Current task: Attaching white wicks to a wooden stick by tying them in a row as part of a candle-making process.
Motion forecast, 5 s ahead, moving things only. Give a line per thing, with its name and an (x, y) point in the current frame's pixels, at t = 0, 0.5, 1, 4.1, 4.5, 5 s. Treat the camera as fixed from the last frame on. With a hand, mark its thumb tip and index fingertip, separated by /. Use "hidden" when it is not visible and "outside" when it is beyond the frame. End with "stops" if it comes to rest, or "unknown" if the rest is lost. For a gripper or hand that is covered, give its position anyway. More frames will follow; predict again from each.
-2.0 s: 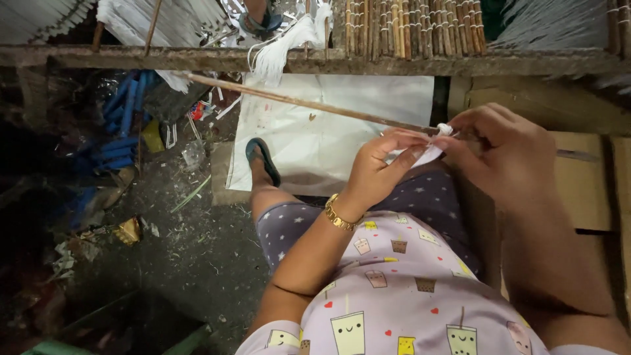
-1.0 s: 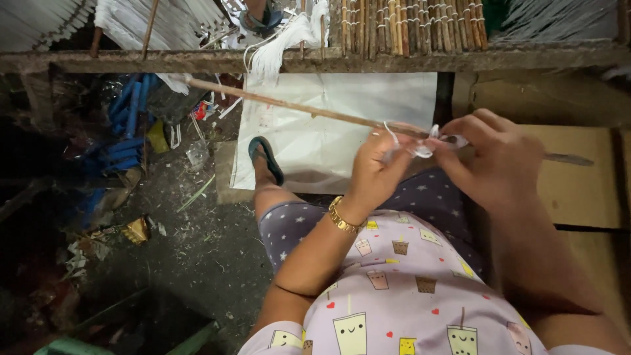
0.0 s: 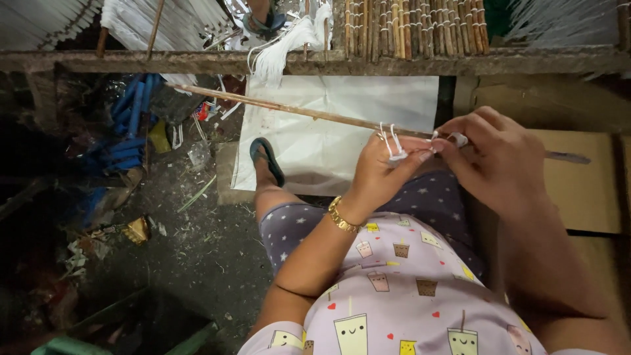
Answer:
wooden stick: (383, 127) (403, 125) (398, 113) (395, 82) (338, 93) (327, 85)
small bundle of white wicks: (446, 143) (426, 140) (433, 145) (467, 125) (455, 126) (452, 131)
left hand: (425, 150)/(432, 146) (396, 139)/(401, 130) (383, 135)/(375, 129) (421, 95)/(437, 87) (445, 132)/(444, 126) (437, 132)/(441, 124)
right hand: (442, 133)/(445, 135) (467, 135)/(446, 119) (454, 117)/(451, 115) (504, 105)/(495, 92) (489, 104)/(474, 95) (472, 111)/(464, 102)

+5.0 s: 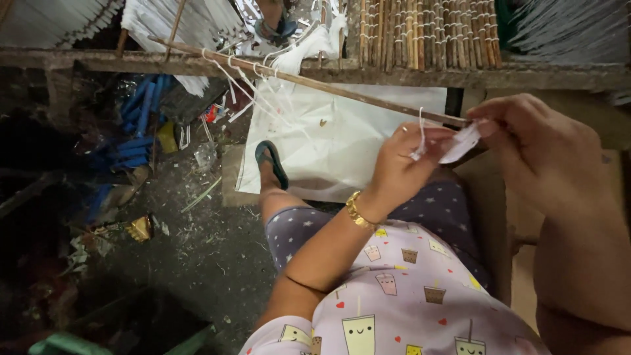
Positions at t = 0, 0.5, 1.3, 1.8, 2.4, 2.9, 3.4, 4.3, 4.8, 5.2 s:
wooden stick: (340, 93) (341, 94) (334, 97) (348, 93) (363, 81) (386, 74) (409, 68) (316, 84) (311, 91) (309, 82)
small bundle of white wicks: (463, 143) (449, 148) (449, 141) (454, 140) (457, 138) (482, 133) (506, 128) (472, 145) stops
left hand: (448, 143)/(452, 135) (414, 130)/(426, 126) (431, 132)/(440, 131) (385, 114)/(395, 112) (314, 96)/(321, 90) (334, 116)/(350, 134) (465, 122)/(474, 101) (477, 149)/(482, 145) (460, 145)/(464, 143) (460, 147)/(465, 138)
right hand: (485, 124)/(477, 115) (463, 126)/(477, 121) (481, 129)/(472, 115) (494, 123)/(471, 106) (497, 112)/(494, 108) unknown

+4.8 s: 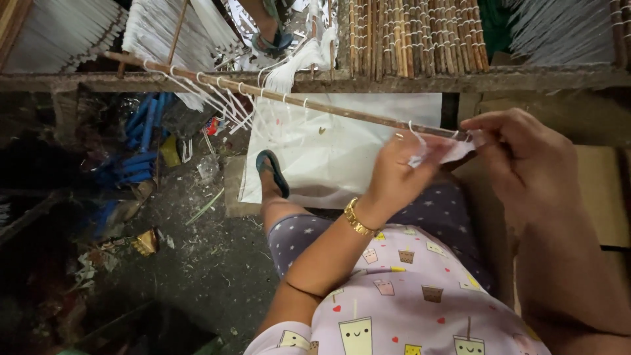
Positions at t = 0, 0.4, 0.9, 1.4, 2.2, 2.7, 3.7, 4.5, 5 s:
wooden stick: (301, 103) (299, 94) (295, 81) (313, 99) (318, 97) (291, 90) (390, 41) (283, 78) (287, 82)
small bundle of white wicks: (458, 149) (459, 146) (461, 146) (451, 159) (454, 164) (444, 158) (489, 129) (462, 142) (459, 140)
left hand: (449, 149)/(453, 147) (449, 151)/(454, 142) (426, 142)/(440, 145) (401, 133)/(409, 128) (384, 129)/(390, 123) (389, 122)/(399, 144) (351, 151)/(359, 159) (454, 152)/(454, 138) (445, 148)/(443, 134)
right hand: (483, 134)/(468, 129) (485, 132)/(466, 125) (466, 139)/(467, 127) (453, 133)/(487, 139) (507, 148)/(481, 119) (466, 131)/(458, 124) (534, 77)/(529, 73) (478, 128)/(471, 118) (483, 134)/(470, 117)

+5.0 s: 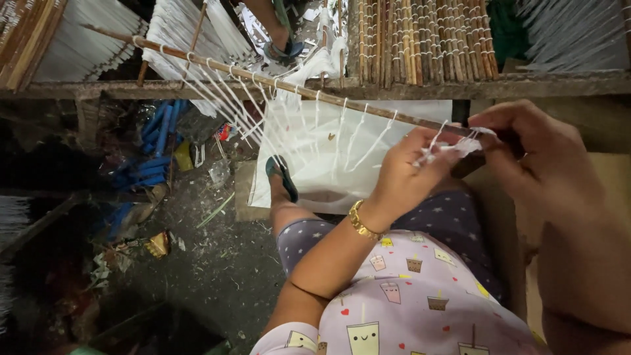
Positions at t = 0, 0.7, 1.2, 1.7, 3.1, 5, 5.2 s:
wooden stick: (296, 89) (284, 77) (282, 77) (289, 108) (216, 120) hidden (630, 12)
small bundle of white wicks: (465, 145) (465, 145) (464, 142) (435, 144) (455, 67) stops
left hand: (451, 153)/(449, 140) (462, 155)/(458, 147) (438, 149)/(452, 142) (410, 138)/(420, 126) (409, 152)/(411, 138) (348, 205)/(350, 209) (347, 204)/(349, 207)
right hand: (489, 139)/(476, 122) (477, 136)/(475, 118) (477, 132)/(471, 118) (455, 140)/(446, 128) (432, 143)/(424, 126) unknown

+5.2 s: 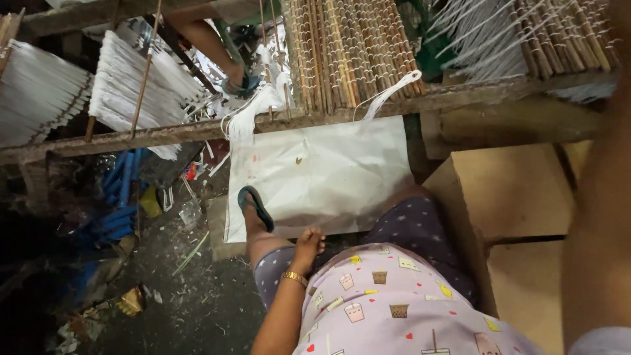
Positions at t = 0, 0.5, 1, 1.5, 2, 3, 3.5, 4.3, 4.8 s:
wooden stick: (523, 35) (508, 25) (509, 37) hidden hidden hidden hidden hidden hidden
small bundle of white wicks: (390, 92) (390, 92) (390, 92) (390, 92) (366, 112) (245, 213) (182, 168) hidden hidden
thick bundle of white wicks: (254, 108) (254, 108) (254, 108) (254, 108) (254, 108) (234, 108) (287, 148) (367, 209) (354, 218)
wooden stick: hidden hidden hidden hidden hidden hidden (317, 186) (311, 144) (360, 193)
left hand: (319, 231)/(322, 233) (315, 232)/(316, 237) (316, 234)/(315, 238) (316, 235)/(317, 238) (314, 214)/(313, 207) (247, 214)/(247, 215) (175, 179)/(174, 166) (339, 192)/(335, 164) (334, 193)/(350, 173)
right hand: (587, 21)/(582, 6) (513, 65)/(522, 44) (518, 58)/(524, 61) (436, 75)/(434, 74) (380, 117)/(372, 109) (279, 115)/(285, 93) unknown

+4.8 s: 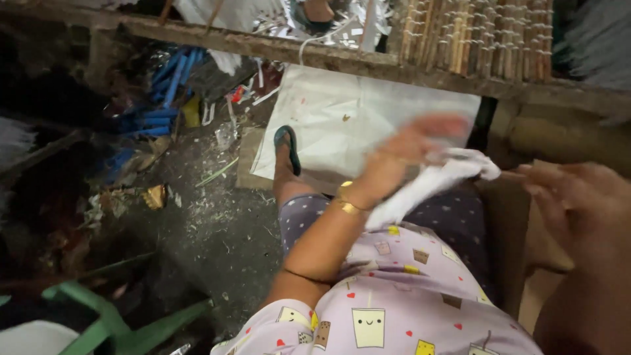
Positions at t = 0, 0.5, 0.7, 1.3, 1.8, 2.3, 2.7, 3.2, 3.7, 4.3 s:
thick bundle of white wicks: (434, 182) (469, 174) (466, 180) (465, 170) (473, 167) (471, 165) (469, 170) (463, 167) (475, 163) (478, 163)
wooden stick: (444, 160) (432, 137) (440, 141) (454, 140) (456, 139) (458, 137) (457, 136) stops
left hand: (430, 149)/(454, 133) (339, 124)/(349, 105) (409, 143)/(411, 121) (429, 146)/(426, 148) (457, 157)/(466, 155) (455, 155)/(468, 152) (460, 154)/(464, 156) (435, 140)/(446, 142) (454, 154)/(464, 151) (460, 154)/(471, 155)
right hand: (534, 184)/(525, 169) (501, 164)/(497, 151) (510, 152)/(493, 140) (493, 155)/(492, 145) (494, 150)/(491, 144) (492, 148)/(493, 141) (491, 146)/(491, 136) (488, 146)/(486, 137) (480, 150)/(496, 143) (470, 155)/(490, 141)

